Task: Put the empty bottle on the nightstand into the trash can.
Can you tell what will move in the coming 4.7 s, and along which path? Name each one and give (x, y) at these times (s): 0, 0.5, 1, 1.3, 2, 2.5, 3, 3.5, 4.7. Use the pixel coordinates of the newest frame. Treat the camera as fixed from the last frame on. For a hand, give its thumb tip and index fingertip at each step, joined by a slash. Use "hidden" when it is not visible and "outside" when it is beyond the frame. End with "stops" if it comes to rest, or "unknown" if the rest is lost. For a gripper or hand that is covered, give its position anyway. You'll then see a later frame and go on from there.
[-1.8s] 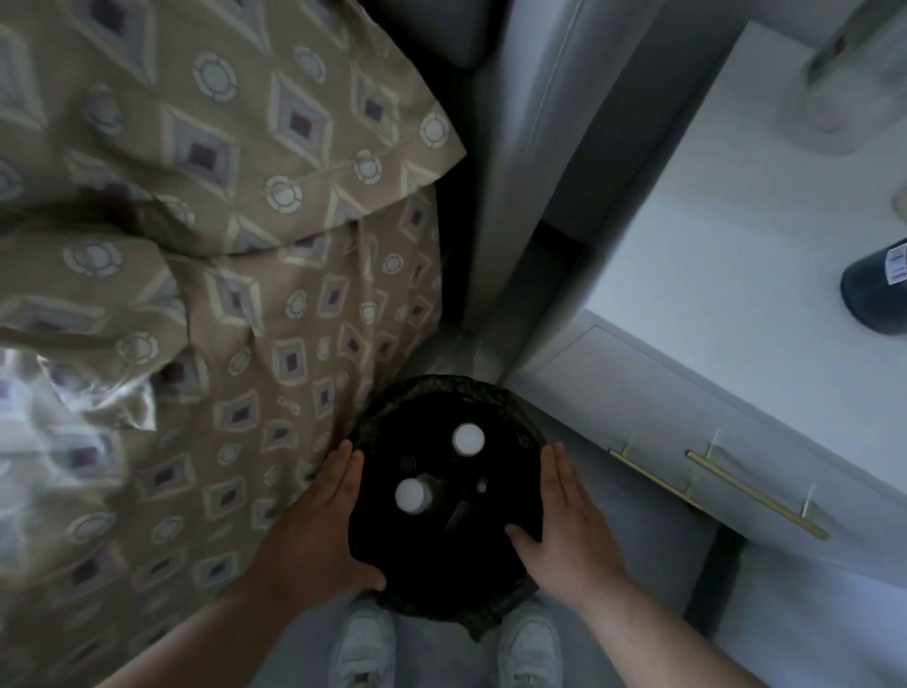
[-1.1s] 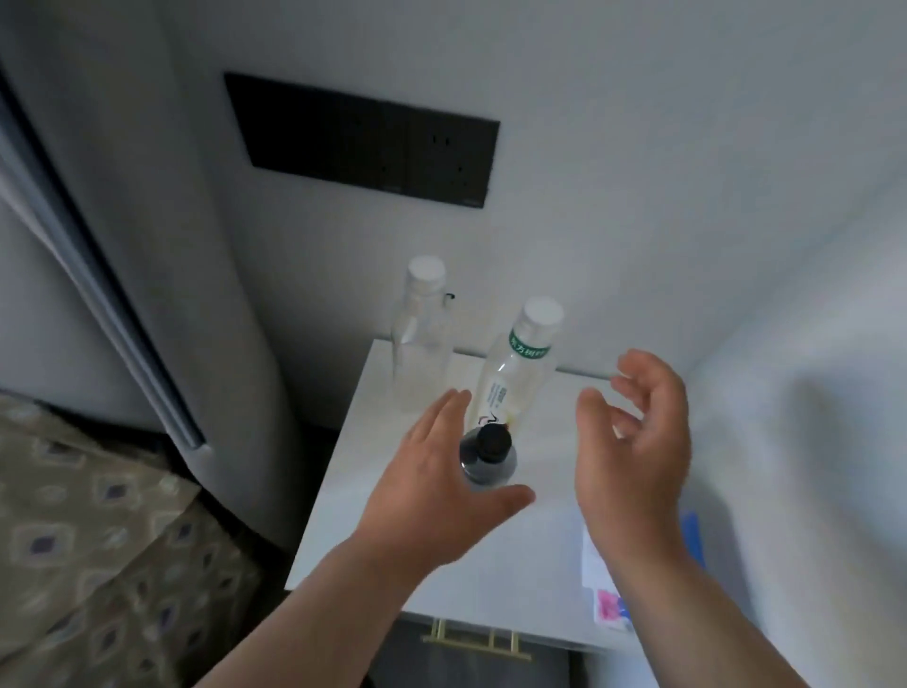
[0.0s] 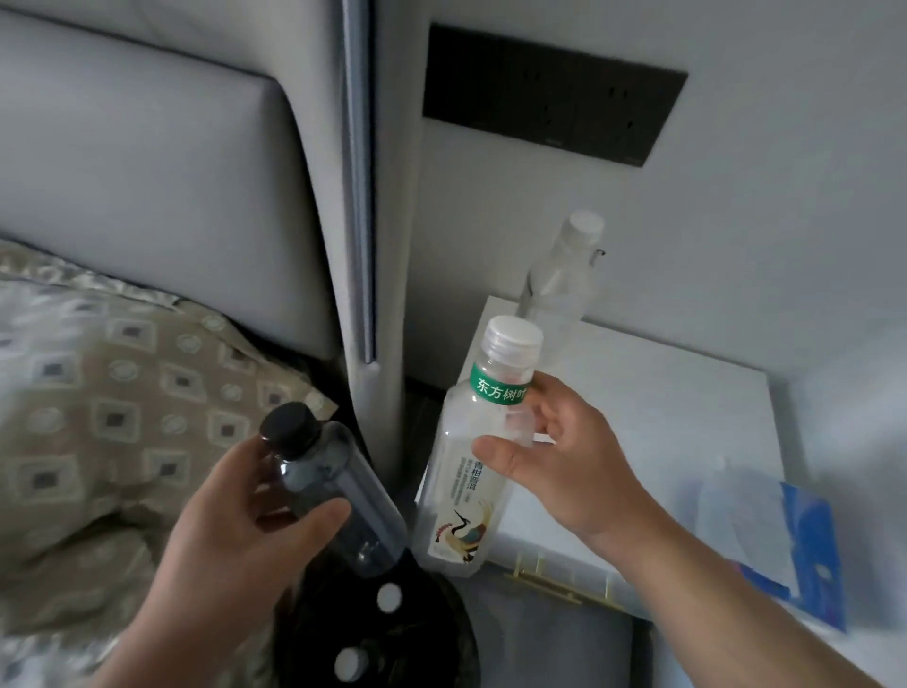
black-lined trash can: (380, 624) (380, 624) (380, 624) (380, 624) (380, 624) (380, 624) (380, 624) (380, 624) (387, 670)
dark bottle with black cap: (337, 489) (324, 623) (356, 647) (347, 649) hidden hidden hidden hidden outside
tea bottle with green neck label: (478, 454) (400, 604) (399, 631) (389, 631) hidden hidden hidden hidden (360, 654)
clear unlabeled plastic bottle: (558, 291) (558, 291) (558, 291) (558, 291) (558, 291) (558, 291) (550, 301) (593, 326) (397, 629)
left hand: (347, 517)/(324, 456) (323, 632)/(298, 577) (361, 656)/(333, 627) (355, 649)/(318, 639) (371, 573)/(331, 537) (523, 496)/(477, 427) (524, 494)/(479, 425) (525, 494)/(481, 425) outside/(303, 668)
right hand: (474, 445)/(483, 386) (373, 608)/(382, 557) (375, 637)/(382, 599) (356, 656)/(372, 601) (383, 592)/(383, 560) (672, 320)/(659, 309) (557, 286)/(588, 256) (600, 321)/(625, 283) (367, 603)/(382, 579)

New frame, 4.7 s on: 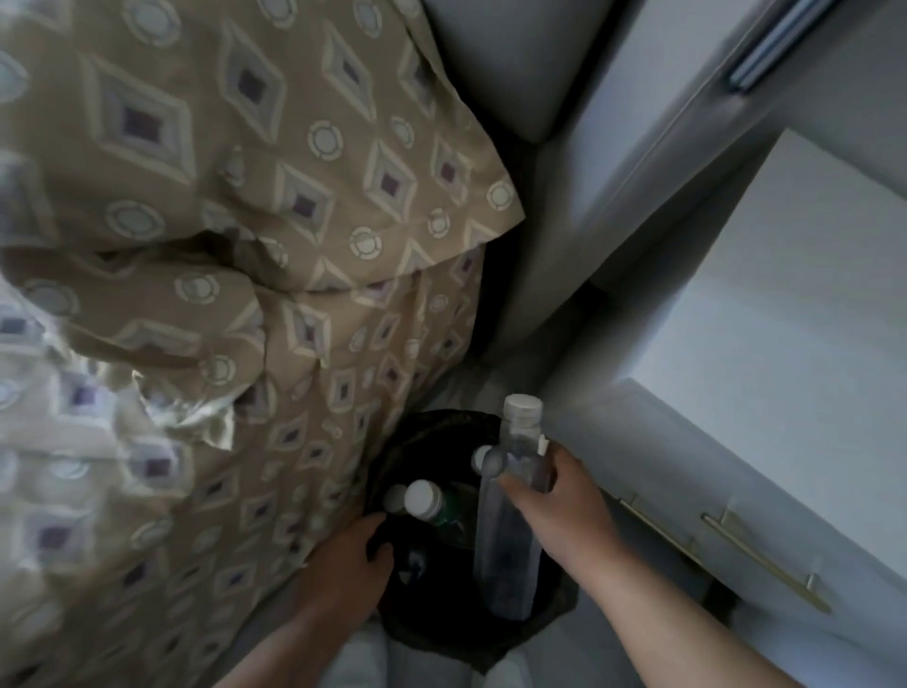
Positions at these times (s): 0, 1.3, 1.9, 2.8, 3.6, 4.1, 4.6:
black-lined trash can: (465, 542) (479, 561) outside hidden hidden hidden hidden
clear unlabeled plastic bottle: (512, 514) outside stops
left hand: (386, 538)/(385, 508) (412, 502)/(407, 514) unknown
right hand: (497, 475)/(512, 454) (580, 507)/(585, 534) unknown

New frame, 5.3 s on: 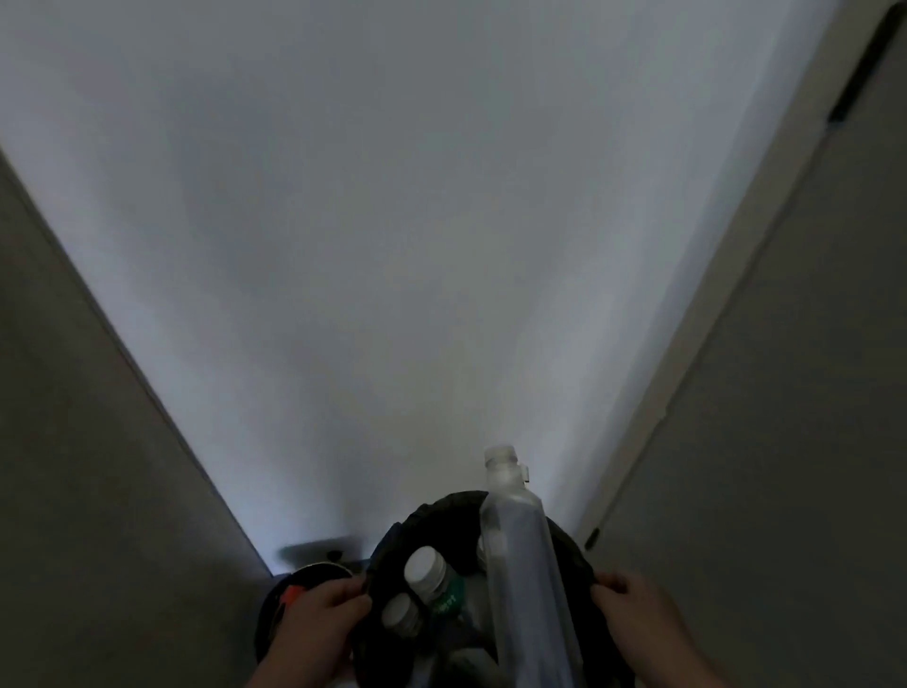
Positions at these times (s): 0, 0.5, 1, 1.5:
black-lined trash can: (475, 603) (463, 549) (447, 582) (434, 595)
left hand: (384, 609)/(396, 602) (411, 559)/(418, 551) (395, 587)/(405, 582) (384, 598)/(388, 598)
right hand: (590, 595)/(575, 604) (521, 534)/(515, 542) (491, 566)/(493, 567) (477, 572)/(475, 577)

